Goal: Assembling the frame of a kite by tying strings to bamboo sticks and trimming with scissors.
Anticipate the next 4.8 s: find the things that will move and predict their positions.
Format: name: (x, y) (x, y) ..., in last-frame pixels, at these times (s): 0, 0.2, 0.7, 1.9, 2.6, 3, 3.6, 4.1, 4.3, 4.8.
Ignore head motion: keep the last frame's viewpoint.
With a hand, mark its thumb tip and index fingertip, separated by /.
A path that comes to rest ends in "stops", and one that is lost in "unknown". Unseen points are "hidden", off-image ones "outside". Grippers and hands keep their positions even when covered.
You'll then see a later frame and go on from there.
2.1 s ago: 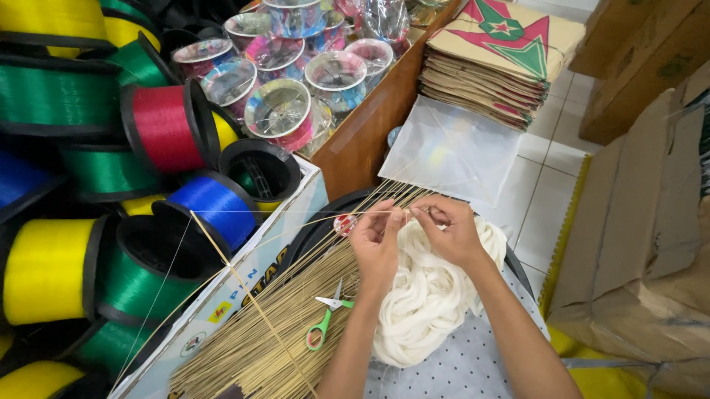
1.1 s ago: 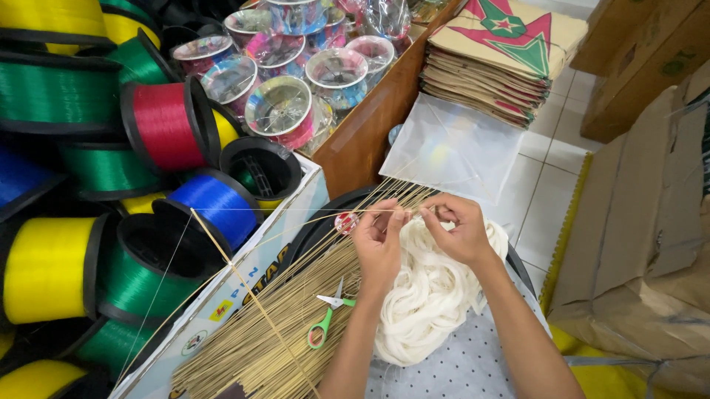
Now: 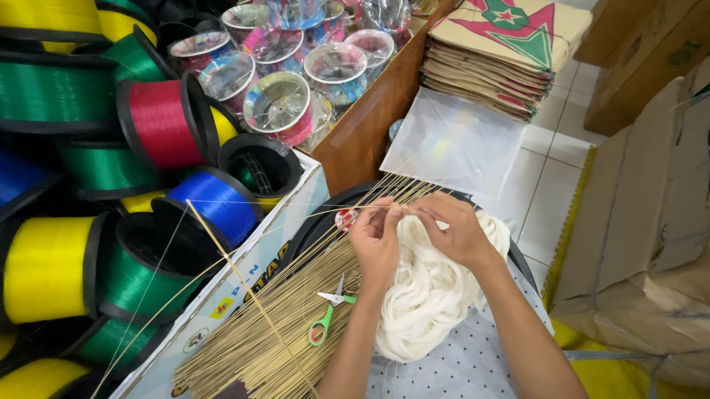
bamboo kite frame with string: (226, 256) (230, 252) (221, 260) (210, 275) (211, 272) (210, 275) (234, 258) (216, 271) stops
left hand: (398, 207)/(392, 196) (401, 209)/(395, 198) (398, 205)/(394, 201) (380, 203)/(376, 197) (384, 203)/(378, 196) (380, 203)/(376, 196) (406, 210)/(400, 200) (390, 205)/(384, 202) stops
right hand: (414, 210)/(407, 211) (412, 206)/(408, 207) (408, 214)/(405, 214) (436, 197)/(436, 195) (400, 209)/(400, 196) (402, 226)/(398, 216) (412, 193)/(409, 193) (399, 212)/(396, 210) (400, 225)/(397, 224) (405, 212)/(405, 206)

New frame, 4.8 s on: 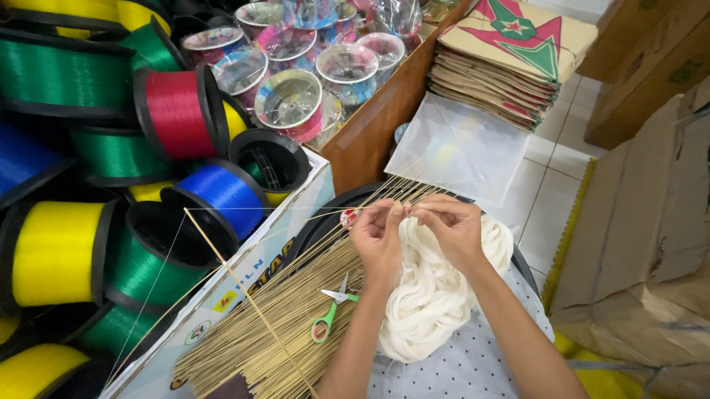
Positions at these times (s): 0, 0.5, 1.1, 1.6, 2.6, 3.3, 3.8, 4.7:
bamboo kite frame with string: (224, 264) (225, 262) (225, 263) (229, 268) (225, 273) (222, 274) (218, 278) (216, 280)
right hand: (413, 213)/(414, 207) (413, 210)/(422, 195) (409, 215)/(411, 201) (407, 214)/(411, 198) (417, 209)/(417, 198) (406, 219)/(404, 199) (397, 227)/(392, 219) (405, 228)/(391, 227)

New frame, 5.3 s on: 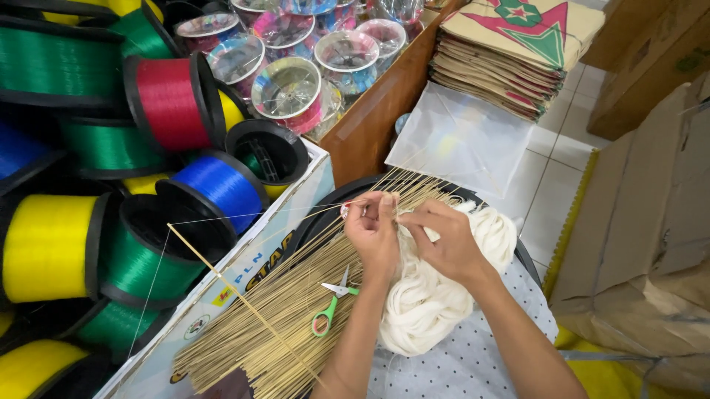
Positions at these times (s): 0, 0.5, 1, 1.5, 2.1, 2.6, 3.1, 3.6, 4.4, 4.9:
bamboo kite frame with string: (217, 273) (224, 270) (228, 266) (230, 261) (230, 262) (224, 268) (226, 267) (226, 268) (226, 266) (228, 262)
left hand: (389, 197)/(382, 194) (398, 197)/(394, 194) (403, 197)/(398, 194) (407, 199)/(402, 196) (407, 198)/(402, 196) (394, 196)/(388, 193) (398, 196)/(392, 193) stops
right hand: (408, 221)/(397, 222) (420, 202)/(415, 202) (416, 202)/(425, 191) (414, 206)/(419, 191) (412, 208)/(417, 189) (407, 220)/(407, 204) (401, 215)/(408, 198) (403, 222)/(403, 213) (418, 235)/(412, 234) (415, 237)/(416, 240)

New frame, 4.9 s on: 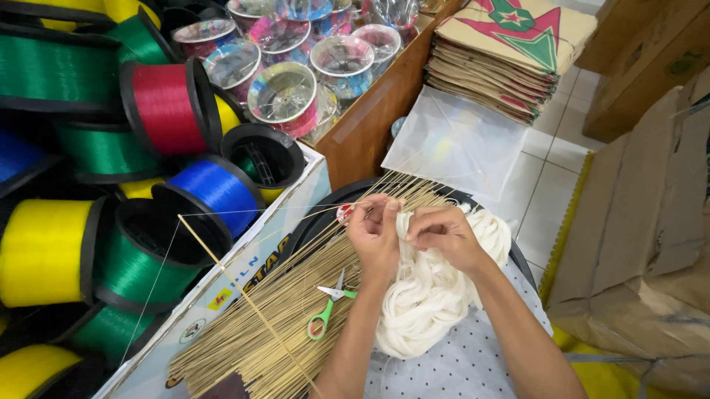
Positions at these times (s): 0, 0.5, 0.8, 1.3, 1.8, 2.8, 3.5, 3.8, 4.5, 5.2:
bamboo kite frame with string: (222, 266) (230, 260) (225, 260) (228, 265) (285, 252) (394, 240) (393, 245) (390, 247) (358, 291) (330, 291)
green-handled scissors: (333, 299) (333, 299) (333, 299) (333, 299) (333, 299) (342, 295) (313, 294) (330, 274) (357, 214) (384, 193)
left hand: (393, 201)/(385, 195) (405, 204)/(395, 196) (402, 203)/(392, 192) (395, 198)/(385, 188) (410, 206)/(397, 190) (338, 313)/(322, 294) (295, 312)/(297, 295) (311, 291)/(318, 277) (351, 223)/(351, 212) (384, 194)/(377, 189)
right hand: (409, 240)/(409, 242) (464, 187)/(467, 182) (464, 187)/(464, 181) (432, 196)/(426, 187) (454, 190)/(449, 185) (518, 199)/(517, 199) (515, 199)/(514, 200) (513, 199)/(512, 202) (477, 204)/(471, 202) (426, 187)/(420, 184)

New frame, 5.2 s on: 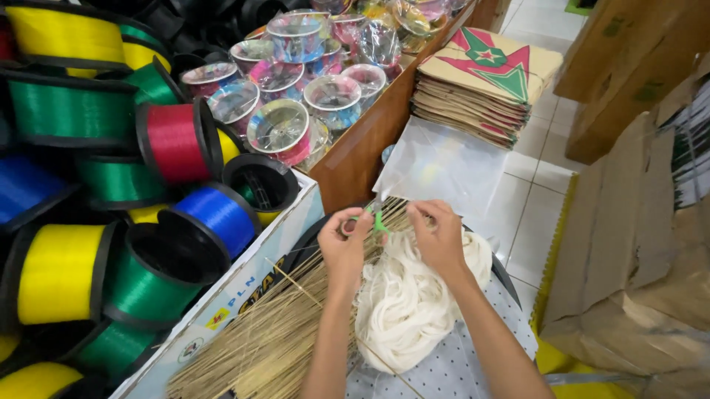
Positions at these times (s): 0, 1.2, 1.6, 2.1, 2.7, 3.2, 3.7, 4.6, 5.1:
bamboo kite frame with string: (322, 307) (314, 298) (301, 292) (300, 307) (290, 302) (281, 307) stops
green-handled scissors: (372, 215) (462, 213) (451, 216) (433, 221) (441, 219) (473, 213) (462, 205) (413, 230) (413, 224)
left hand: (371, 216)/(365, 211) (363, 235)/(371, 225) (364, 229)/(375, 221) (393, 226)/(397, 214) (370, 223)/(385, 211) (359, 224)/(373, 211) (354, 220)/(364, 206) (356, 220)/(366, 206) (358, 220)/(370, 206)
right hand: (409, 208)/(404, 206) (438, 210)/(436, 211) (432, 205)/(420, 206) (406, 212)/(405, 213) (421, 206)/(415, 211) (474, 186)/(463, 190) (479, 203)/(442, 192) (428, 228)/(398, 242) (429, 222)/(400, 231)

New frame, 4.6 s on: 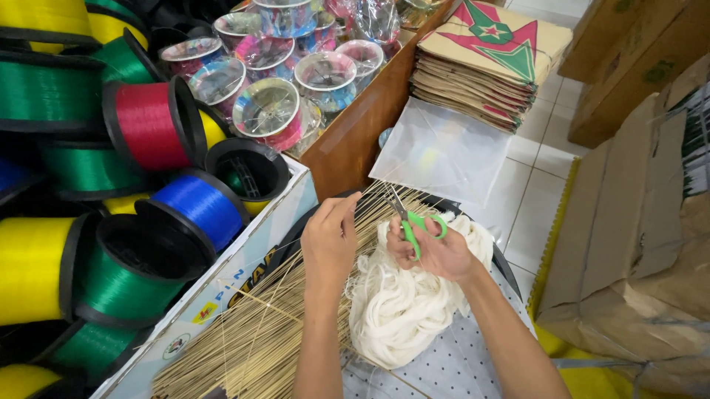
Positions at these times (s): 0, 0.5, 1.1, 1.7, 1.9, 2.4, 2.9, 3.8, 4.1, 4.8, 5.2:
right hand: (426, 217)/(394, 232) (426, 211)/(395, 221) (424, 213)/(385, 220) (430, 208)/(390, 214) (427, 212)/(383, 219) (427, 206)/(384, 212) stops

